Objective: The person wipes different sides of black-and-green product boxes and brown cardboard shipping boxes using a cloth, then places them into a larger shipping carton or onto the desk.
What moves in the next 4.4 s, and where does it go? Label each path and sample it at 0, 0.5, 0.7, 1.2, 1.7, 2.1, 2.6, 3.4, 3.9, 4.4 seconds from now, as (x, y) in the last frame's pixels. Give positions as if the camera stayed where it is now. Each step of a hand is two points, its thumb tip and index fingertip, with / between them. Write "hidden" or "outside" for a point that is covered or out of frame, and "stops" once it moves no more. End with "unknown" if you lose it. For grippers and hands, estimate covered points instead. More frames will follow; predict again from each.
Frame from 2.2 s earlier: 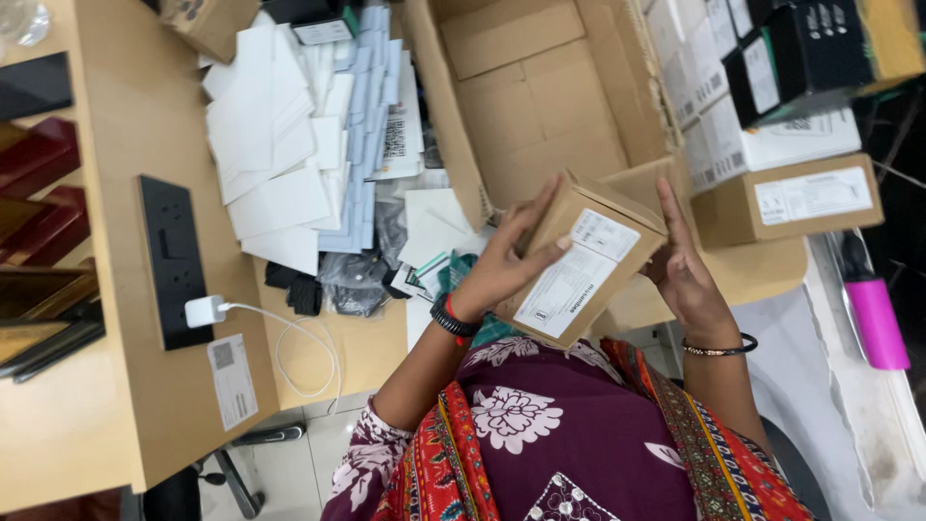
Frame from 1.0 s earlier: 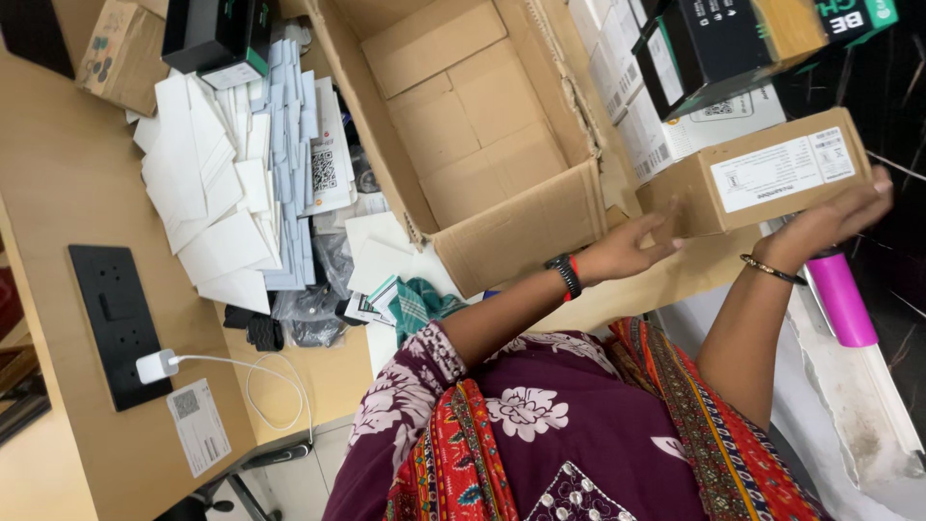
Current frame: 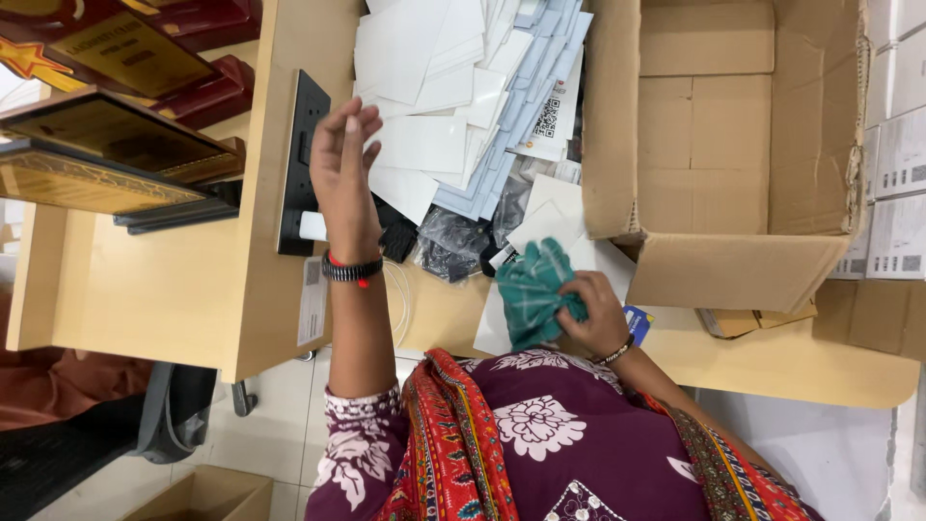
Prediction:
taped brown cardboard box with label: outside outside outside outside (415, 28) (532, 243) (539, 240) (549, 254) (572, 246) (537, 233)
green checked cloth: (538, 292) (531, 258) (535, 270) (549, 263) (527, 239) (592, 221) (578, 246) (607, 212) (623, 227) (598, 263)
left hand: (356, 123)/(359, 104) outside outside outside (442, 53)/(369, 17) (516, 259)/(501, 219) (526, 243)/(536, 225) (541, 256)/(533, 221) (569, 261)/(528, 198) (498, 232)/(515, 207)
right hand: (562, 310)/(564, 289) (537, 261)/(560, 227) (543, 273)/(566, 239) (556, 269)/(579, 234) (555, 244)/(565, 222) (613, 241)/(620, 195) (596, 266)/(606, 214) (605, 236)/(617, 185) (625, 247)/(634, 179) (606, 251)/(585, 237)

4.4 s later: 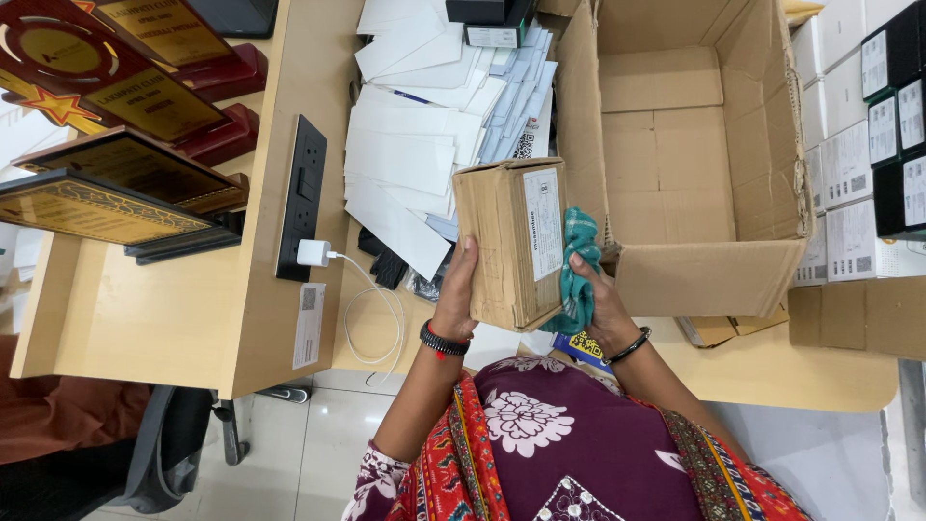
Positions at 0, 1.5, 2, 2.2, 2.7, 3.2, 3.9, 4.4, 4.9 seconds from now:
taped brown cardboard box with label: (514, 242) (535, 275) (515, 253) (542, 270) (552, 297) (529, 257) (449, 216) (615, 263) (805, 339)
green checked cloth: (576, 272) (605, 251) (575, 282) (602, 227) (588, 242) (599, 230) (534, 288) (483, 299) (483, 299)
left hand: (473, 238)/(491, 217) (508, 263)/(500, 228) (524, 268)/(480, 201) (547, 285)/(512, 214) (558, 334)/(537, 232) (536, 310)/(492, 223) (493, 258)/(398, 227) (609, 321)/(603, 249) (776, 399)/(837, 326)
right hand: (578, 255)/(560, 246) (606, 232)/(574, 218) (561, 281)/(555, 277) (596, 237)/(590, 203) (585, 263)/(574, 226) (610, 211)/(581, 208) (551, 283)/(535, 283) (667, 299)/(667, 244) (827, 366)/(869, 325)

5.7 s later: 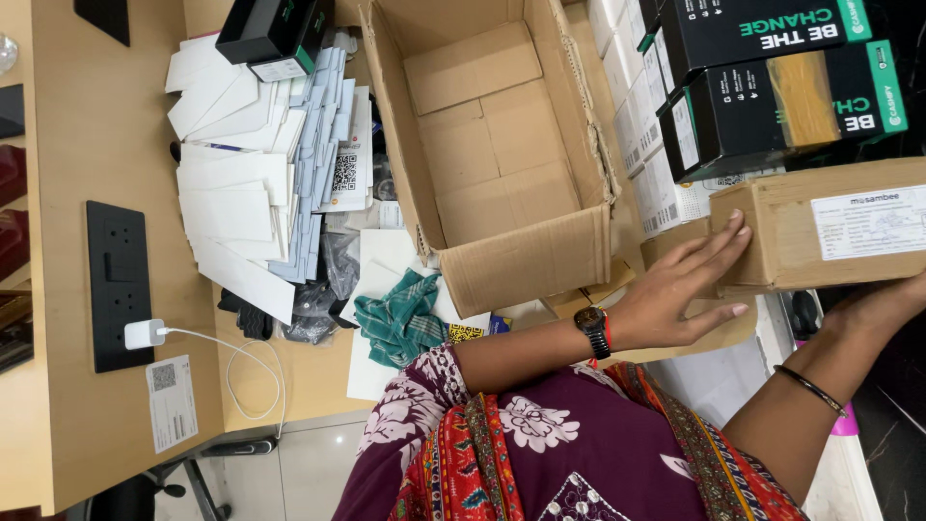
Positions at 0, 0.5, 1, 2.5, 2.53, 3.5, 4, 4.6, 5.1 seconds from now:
taped brown cardboard box with label: (832, 227) (824, 214) (779, 211) stops
green checked cloth: (399, 318) (399, 318) (399, 318) (538, 233) (538, 233) (535, 230) (618, 271) (655, 282) (629, 276)
blue card with yellow QR code: (476, 331) (476, 331) (476, 331) (476, 331) (476, 331) (476, 331) (471, 347) (442, 327) (401, 327)
small white label card with green stripe: hidden hidden hidden (374, 306) (376, 305) (370, 300) (329, 331) stops
left hand: (741, 314)/(740, 231) (724, 306)/(740, 231) (520, 294)/(520, 254) (306, 323)/(308, 300) (310, 323)/(312, 301) (397, 316)/(399, 296) (472, 374)/(504, 362) (451, 349)/(463, 323) (427, 346)/(432, 326)
right hand: outside/(909, 207) outside/(914, 184) (831, 268)/(833, 223) (428, 272)/(429, 243) (430, 275)/(429, 244) (476, 259)/(479, 238) (559, 306)/(572, 286) (601, 309)/(633, 298) (582, 294)/(609, 281)

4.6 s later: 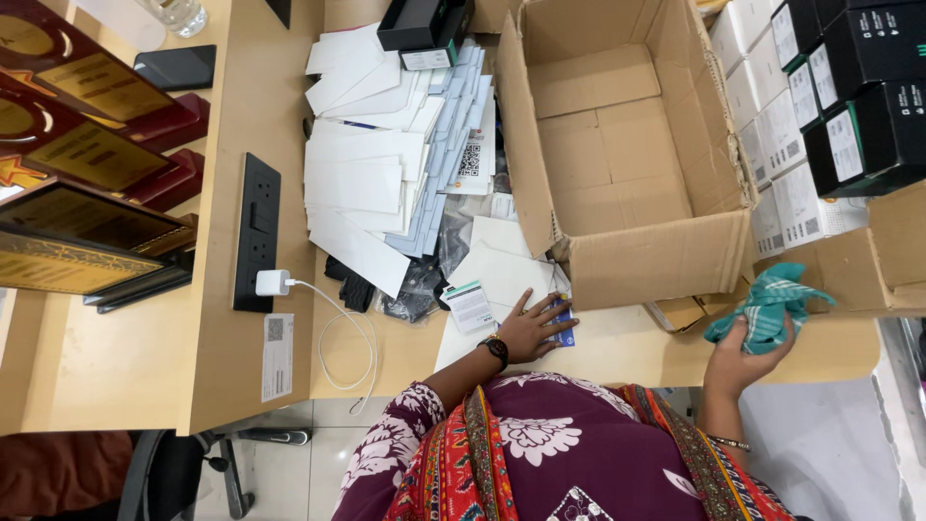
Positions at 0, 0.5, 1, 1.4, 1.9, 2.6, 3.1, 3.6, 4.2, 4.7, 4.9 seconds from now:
green checked cloth: (767, 308) (733, 302) (718, 317) (669, 323) (605, 331) (617, 344) (622, 330) (628, 341) (604, 300) stops
blue card with yellow QR code: (550, 324) (510, 320) (498, 319) (495, 318) (498, 320) stops
stack of white paper sleeves: (359, 255) (359, 255) (359, 255) (359, 255) (359, 255) (359, 255) (355, 240) (356, 242) (354, 238) (361, 232) (362, 220)
flat yellow-brown envelope: (687, 310) (687, 310) (660, 314) (623, 308) hidden hidden hidden hidden hidden hidden hidden
left hand: (561, 347)/(577, 322) (541, 340)/(548, 321) (531, 335)/(539, 317) (517, 339)/(520, 316) (515, 338)/(519, 314) (440, 260)/(438, 260) (393, 254)/(367, 253) (382, 247)/(350, 254) (364, 239)/(343, 253) (363, 241)/(356, 255) (367, 239)/(371, 247)
right hand: (741, 322)/(781, 314) (711, 307)/(743, 296) (700, 309)/(730, 310) (660, 312)/(684, 313) (596, 319)/(609, 304) (650, 351)/(630, 331) (650, 353)/(647, 313) (644, 360)/(647, 313) (401, 207)/(402, 184) (359, 195)/(368, 157) (365, 214)/(377, 185)

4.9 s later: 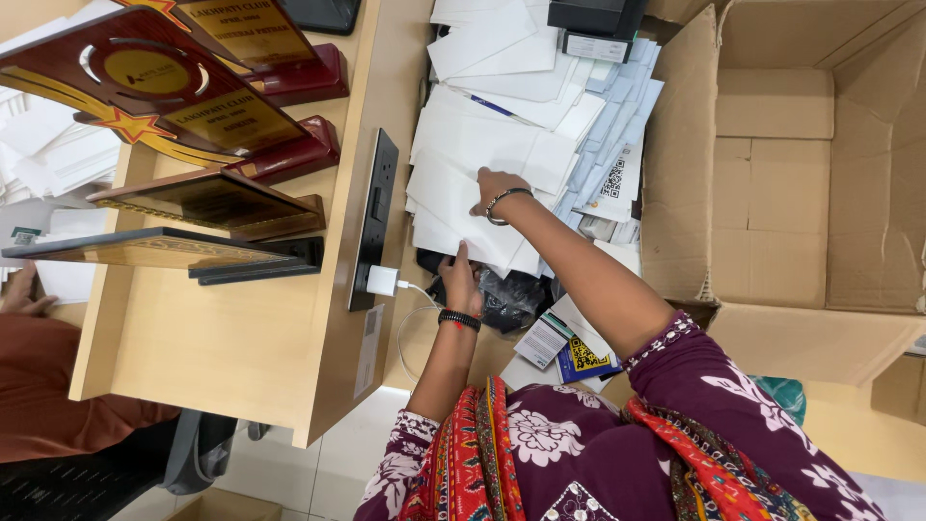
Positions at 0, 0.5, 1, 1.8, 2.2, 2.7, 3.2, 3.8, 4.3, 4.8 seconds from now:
stack of white paper sleeves: (466, 220) (487, 223) (587, 317) (753, 164) (761, 99) stops
stack of white paper sleeves: hidden hidden (472, 217) (472, 217) (472, 217) (465, 208) (467, 221) (466, 229) (502, 262) (536, 270)
left hand: (463, 239)/(461, 244) (502, 261)/(490, 252) (590, 324)/(589, 310) (754, 213)/(716, 170) (738, 224)/(749, 186) (486, 217)/(452, 211) (465, 219)/(444, 225) (459, 236)/(458, 232) (496, 259)/(496, 249) (530, 280)/(529, 267)
right hand: (472, 215)/(487, 184) (519, 245)/(524, 219) (589, 316)/(589, 300) (743, 169)/(733, 167) (743, 128)/(728, 142) (574, 111)/(575, 102) (477, 201)/(481, 151) (481, 238)/(484, 194) (510, 264)/(513, 224) (552, 285)/(559, 260)

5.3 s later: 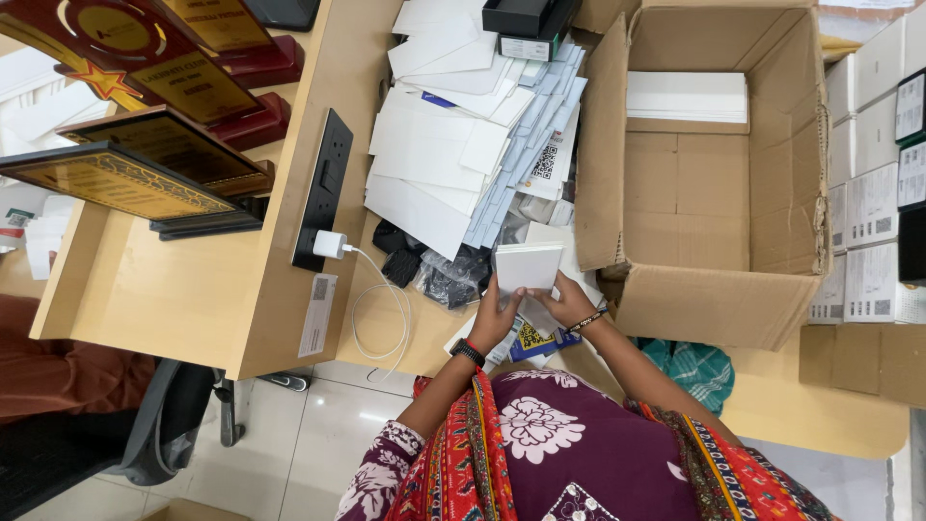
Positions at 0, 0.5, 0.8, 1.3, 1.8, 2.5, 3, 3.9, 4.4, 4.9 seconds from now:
stack of white paper sleeves: (528, 269) (594, 250) (699, 182) (695, 142) stops
stack of white paper sleeves: (420, 213) (420, 213) (420, 213) (420, 213) (421, 197) (428, 180) (438, 213) (503, 225) (563, 286) (664, 167)
left hand: (522, 290)/(512, 268) (568, 268)/(555, 242) (628, 200)/(614, 169) (628, 206)/(618, 168) (425, 213)/(405, 218) (420, 208)/(423, 208) (437, 231)/(436, 237) (500, 256)/(482, 236) (538, 291)/(539, 266) (628, 225)/(598, 177)
right hand: (534, 291)/(533, 275) (598, 260)/(599, 246) (712, 185)/(705, 180) (699, 144)/(689, 166) (467, 139)/(467, 121) (432, 207)/(437, 161) (452, 239)/(454, 201) (528, 242)/(533, 211) (555, 286)/(553, 271) (648, 218)/(654, 202)

